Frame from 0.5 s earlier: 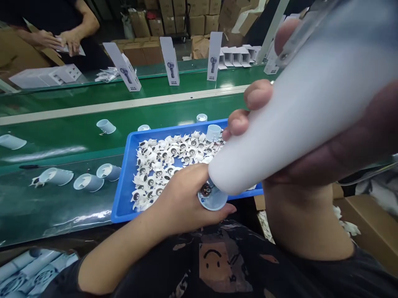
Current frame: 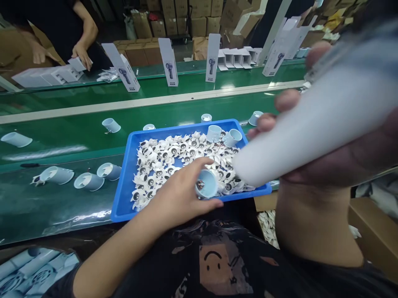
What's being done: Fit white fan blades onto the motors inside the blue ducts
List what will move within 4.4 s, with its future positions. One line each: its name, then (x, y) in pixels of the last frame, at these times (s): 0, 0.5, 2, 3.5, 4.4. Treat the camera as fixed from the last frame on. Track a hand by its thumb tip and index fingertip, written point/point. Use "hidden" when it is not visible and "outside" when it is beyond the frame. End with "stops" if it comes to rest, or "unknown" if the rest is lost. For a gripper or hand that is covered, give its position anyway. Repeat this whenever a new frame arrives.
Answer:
light blue fan duct: (206, 184) (160, 181) (100, 198) stops
light blue fan duct: (111, 125) (111, 125) (111, 125) (214, 188) (157, 176)
white dispenser bottle with green cap: hidden (321, 132) (321, 132) hidden (318, 140)
left hand: (213, 199)/(210, 166) (168, 186)/(164, 172) (93, 184)/(98, 174) (229, 196)/(221, 180) (170, 181)/(162, 170)

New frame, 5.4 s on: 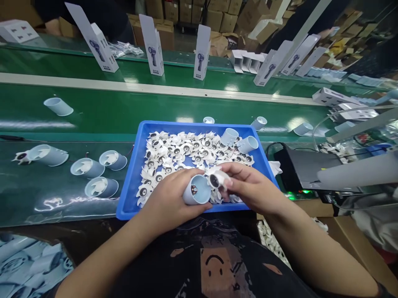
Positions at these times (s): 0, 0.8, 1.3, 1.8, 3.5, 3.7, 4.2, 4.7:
light blue fan duct: (198, 190) (158, 107) (171, 109) (184, 112) stops
light blue fan duct: (229, 137) (229, 137) (229, 137) (224, 126) (166, 167) (163, 165) (176, 181) (181, 194)
white dispenser bottle with green cap: (364, 170) (364, 170) (364, 170) outside (366, 153) stops
white fan blade: (217, 179) (160, 104) (172, 106) (184, 108) stops
white fan blade: hidden hidden hidden hidden hidden hidden (218, 165) (186, 195)
left hand: (210, 203)/(205, 177) (166, 115)/(151, 102) (204, 105)/(198, 94) (222, 134)/(218, 132) (180, 169)/(172, 157) (176, 169)/(168, 156) (184, 190)/(179, 163) (195, 197)/(192, 175)

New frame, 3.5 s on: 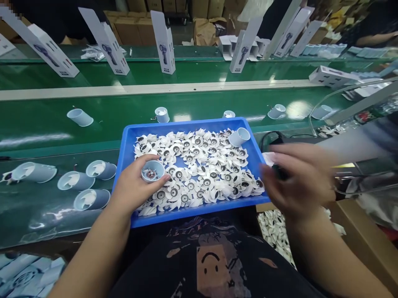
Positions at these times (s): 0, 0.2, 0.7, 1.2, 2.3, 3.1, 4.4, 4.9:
light blue fan duct: (153, 172) (150, 171) (165, 186) (172, 198) (93, 134) (109, 131) stops
light blue fan duct: (80, 117) (80, 117) (80, 117) (80, 117) (80, 117) (76, 81) (238, 210) (162, 179)
white dispenser bottle with green cap: (361, 142) (361, 142) (361, 142) (361, 142) hidden outside hidden hidden
white fan blade: hidden hidden (206, 165) (169, 203) hidden hidden (103, 128) (103, 128)
left hand: (167, 174)/(159, 161) (164, 173)/(155, 160) (171, 196)/(165, 167) (181, 203)/(175, 181) (94, 133)/(87, 128) (96, 87)/(79, 78) (257, 227)/(255, 207) (183, 184)/(174, 169)
right hand: (253, 159)/(240, 153) (221, 159)/(219, 158) (209, 165)/(205, 162) (174, 201)/(169, 198) (242, 202)/(232, 193) outside/(358, 106) unknown

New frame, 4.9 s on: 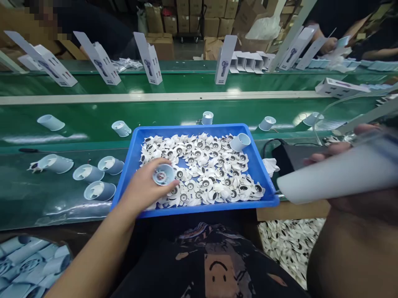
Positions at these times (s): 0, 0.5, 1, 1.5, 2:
light blue fan duct: (164, 175) (153, 172) (140, 172) (136, 173) (152, 195)
left hand: (182, 180)/(176, 166) (168, 175)/(160, 164) (158, 176)/(144, 159) (154, 179)/(143, 155) (167, 200)/(162, 179)

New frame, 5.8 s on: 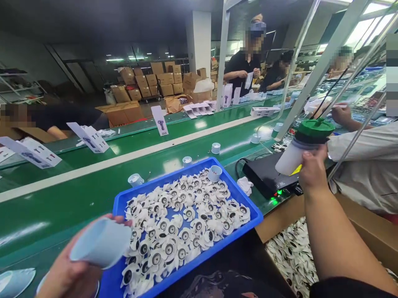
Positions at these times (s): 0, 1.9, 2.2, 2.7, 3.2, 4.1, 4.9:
light blue fan duct: (101, 243) (164, 239) (167, 237) (164, 245) (150, 259) (127, 189) (127, 189)
light blue fan duct: (215, 173) (215, 173) (215, 173) (215, 173) (215, 173) (215, 173) (213, 205)
white dispenser bottle with green cap: (300, 149) (271, 171) (271, 171) (271, 171) (271, 171) (271, 171) (285, 174)
white fan blade: hidden hidden hidden (179, 226) (155, 255) (126, 187) (126, 187)
left hand: (82, 260)/(110, 215) (173, 241)/(164, 225) (174, 248)/(162, 225) (168, 253)/(157, 232) (150, 263)/(139, 245) (127, 181)/(122, 172) unknown
right hand: (308, 150)/(307, 142) (198, 219)/(192, 211) (190, 209)/(190, 208) (166, 235)/(163, 231) (140, 285)/(137, 281) (242, 234)/(231, 231) (301, 179)/(271, 163)

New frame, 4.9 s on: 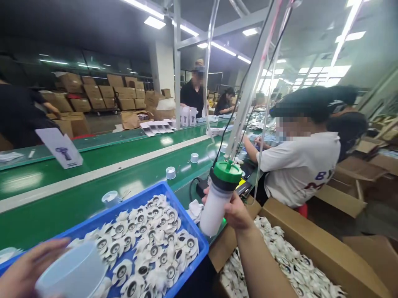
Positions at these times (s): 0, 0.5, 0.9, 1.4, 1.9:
light blue fan duct: (151, 256) outside outside outside outside
white dispenser bottle with green cap: (218, 201) (198, 215) (144, 254) (164, 239) (199, 211)
right hand: (228, 206)/(211, 187) (219, 200)/(187, 174) (142, 265)/(152, 186) (181, 239)/(165, 187) (148, 260)/(150, 239)

